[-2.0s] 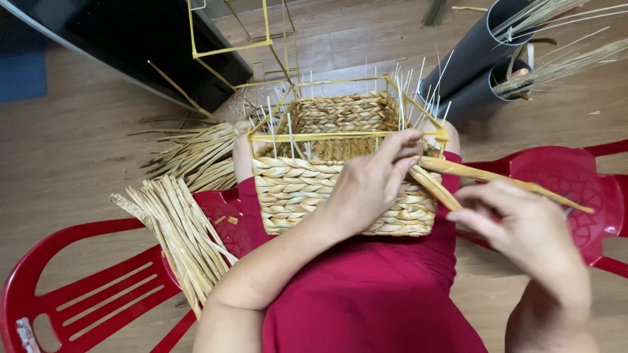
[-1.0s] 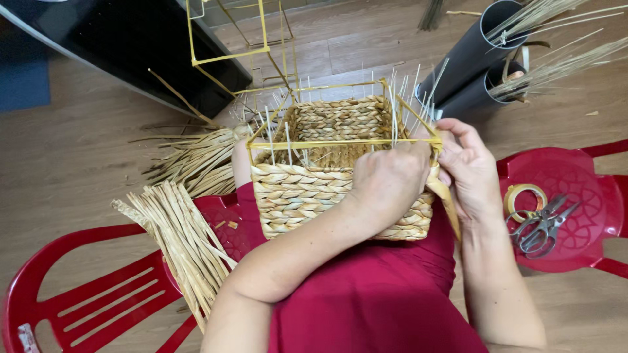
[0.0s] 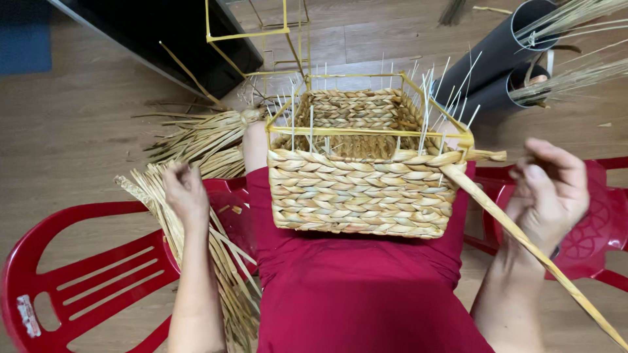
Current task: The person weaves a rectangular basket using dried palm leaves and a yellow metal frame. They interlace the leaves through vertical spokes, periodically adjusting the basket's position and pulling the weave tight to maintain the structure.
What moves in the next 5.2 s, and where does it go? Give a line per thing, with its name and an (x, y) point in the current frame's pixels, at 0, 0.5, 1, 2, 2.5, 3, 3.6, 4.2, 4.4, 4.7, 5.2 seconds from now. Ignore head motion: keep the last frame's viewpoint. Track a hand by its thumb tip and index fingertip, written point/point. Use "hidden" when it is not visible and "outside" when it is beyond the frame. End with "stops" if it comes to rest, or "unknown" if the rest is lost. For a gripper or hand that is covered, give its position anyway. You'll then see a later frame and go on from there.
woven basket with yellow metal frame: (363, 162) (363, 162) (363, 162) (363, 162) (363, 162) (363, 162) (358, 158) (360, 157) (359, 156) (360, 155) (395, 138)
dried palm leaf strand: (530, 247) (454, 220) (451, 221) (463, 236) (463, 236) (463, 236) (502, 265) (488, 255) (551, 162) (522, 145) (468, 35)
dried palm leaf strand: hidden hidden (177, 203) (462, 192) (590, 114) (486, 157) (474, 153) (528, 165) (504, 174) (505, 159) (506, 124)
left hand: (197, 168)/(188, 167) (210, 220)/(199, 218) (182, 227)/(187, 228) (391, 227)/(391, 217) (351, 274)/(375, 217) (433, 232)/(443, 222) (443, 153)/(433, 152) (453, 152)/(449, 160) (455, 153)/(451, 161) (473, 153)/(453, 153) (338, 102)/(328, 122)
right hand: (525, 172)/(535, 157) (464, 197)/(458, 188) (460, 196)/(455, 187) (520, 180)/(511, 174) (615, 181)/(615, 168) (497, 166)/(488, 146) (471, 158)/(470, 145) (471, 220)/(473, 199) (507, 167)/(510, 156) (464, 137)/(463, 126) (553, 133)/(559, 113)

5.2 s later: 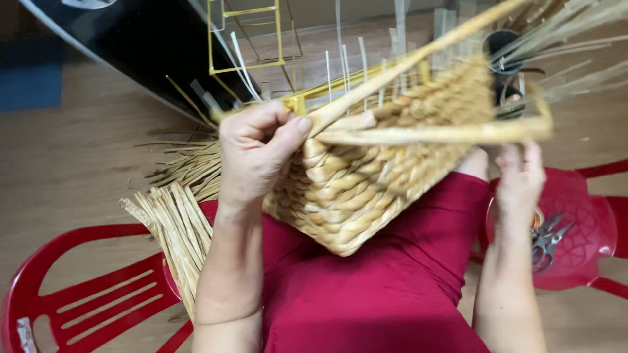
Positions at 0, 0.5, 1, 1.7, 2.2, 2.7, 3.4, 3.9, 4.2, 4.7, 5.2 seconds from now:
woven basket with yellow metal frame: (363, 152) (347, 145) (374, 152) (358, 154) (352, 155) (358, 153) (357, 150) (356, 152) (362, 151) (358, 150) (351, 150)
dried palm leaf strand: (412, 61) (435, 91) (346, 114) (315, 141) (314, 157) (275, 120) (302, 151) (308, 154) (297, 157) (321, 179) (321, 175)
dried palm leaf strand: (451, 134) (431, 199) (370, 223) (355, 231) (365, 229) (375, 223) (380, 221) (387, 169) (368, 146) (375, 142) (375, 156)
left hand: (305, 121)/(298, 139) (310, 125)/(304, 138) (253, 137)/(256, 138) (256, 163)/(249, 145) (263, 160)/(257, 151) (264, 148)/(268, 144) (268, 138)/(274, 141) (285, 152)/(285, 146) (280, 145)/(276, 140) (286, 146)/(289, 140) (265, 142)/(263, 131)
right hand: (511, 142)/(517, 125) (523, 133)/(539, 121) (476, 151)/(486, 146) (447, 167)/(465, 154) (423, 159)/(433, 140) (281, 148)/(277, 140) (317, 170)/(311, 156) (315, 147)/(305, 137) (307, 139)/(295, 124) (307, 156)/(306, 136) (335, 158)/(332, 143)

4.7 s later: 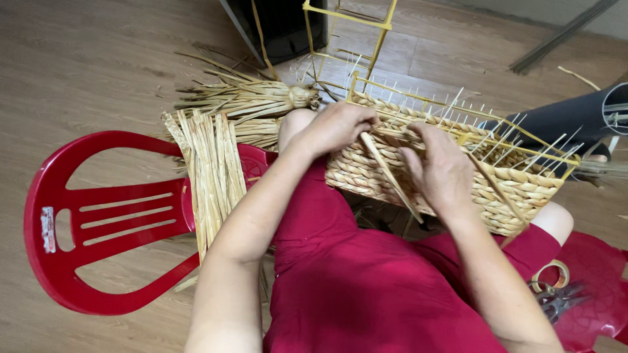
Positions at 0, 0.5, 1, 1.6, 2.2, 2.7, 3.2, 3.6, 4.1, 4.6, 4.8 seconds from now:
dried palm leaf strand: (391, 176) (395, 174) (428, 142) (404, 129) (410, 159) (426, 139) (411, 120) (417, 169) (408, 162) (442, 144) (437, 124)
dried palm leaf strand: (481, 169) (467, 181) (502, 201) (476, 196) (450, 158) (490, 186) (487, 160) (453, 160) (508, 211) (524, 232) (523, 228)
left hand: (370, 128)/(377, 122) (360, 116)/(363, 103) (387, 131)/(384, 123) (382, 127)/(387, 124) (376, 126)/(375, 115) (402, 136)/(398, 129) (395, 127)/(396, 124) (407, 135)/(411, 130) (393, 127)/(386, 120) (412, 141)/(414, 132) (412, 136)/(410, 127)
right hand: (400, 151)/(411, 131) (419, 163)/(425, 147) (427, 146)/(418, 134) (408, 145)/(416, 129) (440, 163)/(453, 160) (444, 158)/(446, 149) (399, 147)/(399, 139) (445, 160)/(459, 156) (433, 177)/(438, 171) (450, 149)/(451, 137) (437, 142)/(437, 123)

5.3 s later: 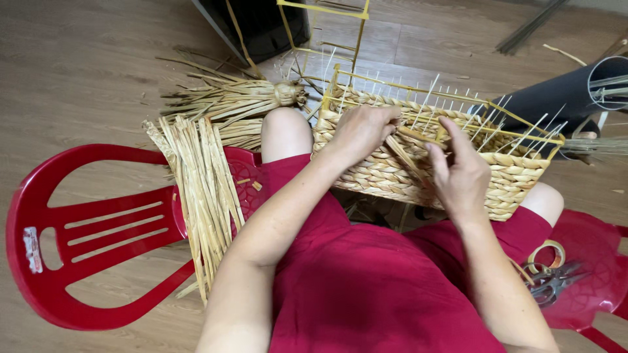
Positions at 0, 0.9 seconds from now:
dried palm leaf strand: (437, 143) (500, 223)
right hand: (426, 146)/(438, 128) (425, 167)/(431, 165)

